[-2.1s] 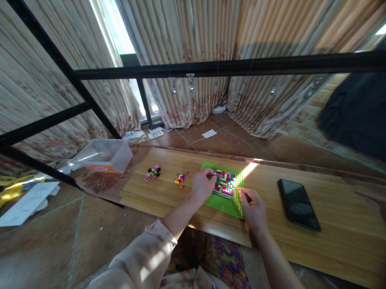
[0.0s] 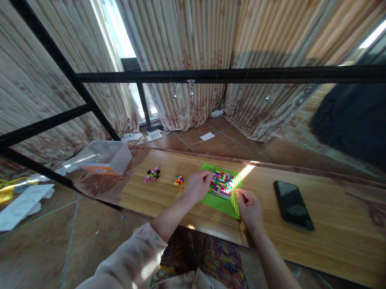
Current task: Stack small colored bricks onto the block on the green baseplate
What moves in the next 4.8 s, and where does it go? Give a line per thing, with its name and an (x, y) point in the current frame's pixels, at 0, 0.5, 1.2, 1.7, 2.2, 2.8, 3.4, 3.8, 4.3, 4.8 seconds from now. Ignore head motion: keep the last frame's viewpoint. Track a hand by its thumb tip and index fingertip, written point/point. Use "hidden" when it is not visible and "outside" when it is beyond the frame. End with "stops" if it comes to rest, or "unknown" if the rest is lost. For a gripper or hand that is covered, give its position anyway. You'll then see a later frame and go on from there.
left hand: (212, 176)/(215, 179) (214, 177)/(217, 179) (213, 174)/(215, 177) (225, 181)/(224, 183) (213, 174)/(215, 176) (217, 177)/(221, 169) (217, 179)/(215, 165) (217, 175)/(216, 169) (219, 176)/(217, 170) (181, 189)/(184, 186)

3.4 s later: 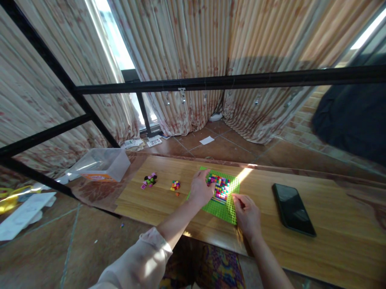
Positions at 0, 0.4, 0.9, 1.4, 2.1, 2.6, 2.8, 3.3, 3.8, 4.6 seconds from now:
small red-orange brick: (177, 194) (177, 194) (177, 194) (177, 191) (184, 194) (212, 180) (213, 178) (216, 179) hidden hidden
left hand: (212, 183)/(211, 170) (213, 180)/(212, 173) (215, 180)/(213, 174) (177, 195)/(180, 191) (184, 196)/(185, 197) (210, 183)/(215, 184) (212, 181)/(215, 183) (215, 180)/(218, 182) (214, 180)/(215, 179) (213, 191)/(210, 189)

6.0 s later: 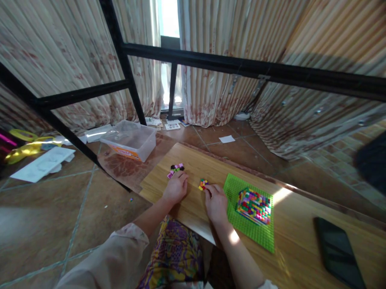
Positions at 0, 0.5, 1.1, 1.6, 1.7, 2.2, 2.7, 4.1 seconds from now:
small purple brick: (205, 187) (259, 203) (257, 200) (255, 198) (255, 198) hidden hidden hidden
small red brick: hidden (205, 187) (205, 187) (205, 187) (205, 187) (205, 187) (205, 187) (261, 202)
right hand: (207, 189)/(203, 188) (260, 208)/(259, 206) (258, 203)/(255, 202) (256, 199)/(256, 200) (257, 200)/(255, 201) (257, 208)/(253, 198) (214, 198)/(209, 193) (263, 203)/(259, 204)

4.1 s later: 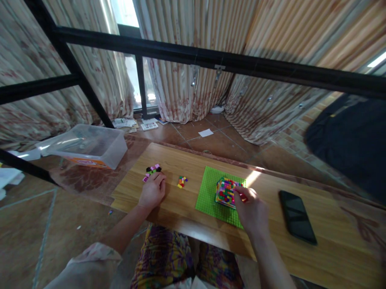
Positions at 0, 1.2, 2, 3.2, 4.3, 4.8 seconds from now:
small yellow brick: (180, 186) (180, 186) (180, 186) (198, 191) (233, 186) (240, 190)
right hand: (236, 190)/(234, 191) (235, 195)/(233, 190) (236, 196)/(234, 192) (202, 192)/(196, 189) (237, 189)/(231, 190) (243, 189)/(236, 183)

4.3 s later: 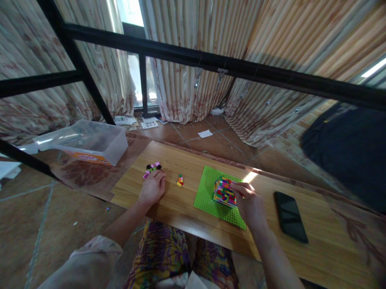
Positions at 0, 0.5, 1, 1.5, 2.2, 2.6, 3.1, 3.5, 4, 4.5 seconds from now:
small yellow brick: (230, 185) (237, 189) (231, 186) (233, 184) (234, 184) (234, 184) hidden hidden hidden hidden
left hand: (164, 178)/(167, 178) (163, 179)/(167, 178) (231, 192)/(236, 175) (230, 189)/(235, 174) (229, 189)/(235, 175) (230, 190)/(235, 174) (229, 190)/(235, 176) (230, 190)/(236, 176) (168, 184)/(173, 175) (167, 187)/(173, 179)
right hand: (235, 188)/(229, 189) (240, 189)/(234, 183) (235, 187)/(229, 187) (234, 186)/(228, 186) (238, 183)/(232, 183) (236, 183)/(232, 184) (234, 183)/(232, 185) (234, 185)/(234, 185) (226, 195)/(222, 192) (180, 188)/(181, 185)

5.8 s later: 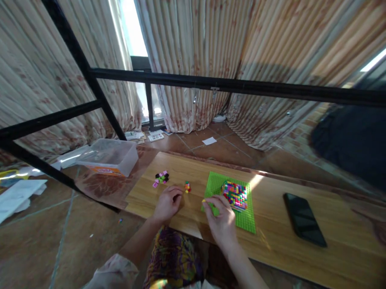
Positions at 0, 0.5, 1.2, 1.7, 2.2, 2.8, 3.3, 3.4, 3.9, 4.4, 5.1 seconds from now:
small yellow brick: (204, 202) (243, 193) (241, 191) hidden hidden hidden hidden hidden hidden hidden hidden
small orange brick: (187, 191) (187, 191) (187, 191) (187, 191) (187, 191) (187, 191) (186, 191) (184, 191) (197, 203) (244, 192) (242, 191)
right hand: (207, 202)/(205, 202) (244, 191)/(241, 192) (242, 189)/(240, 190) (239, 184)/(237, 183) (239, 186)/(237, 184) (218, 197)/(216, 194) (187, 194)/(185, 192) (186, 193)/(184, 193) (200, 204)/(196, 205) (245, 195)/(242, 192) (243, 195)/(243, 186)

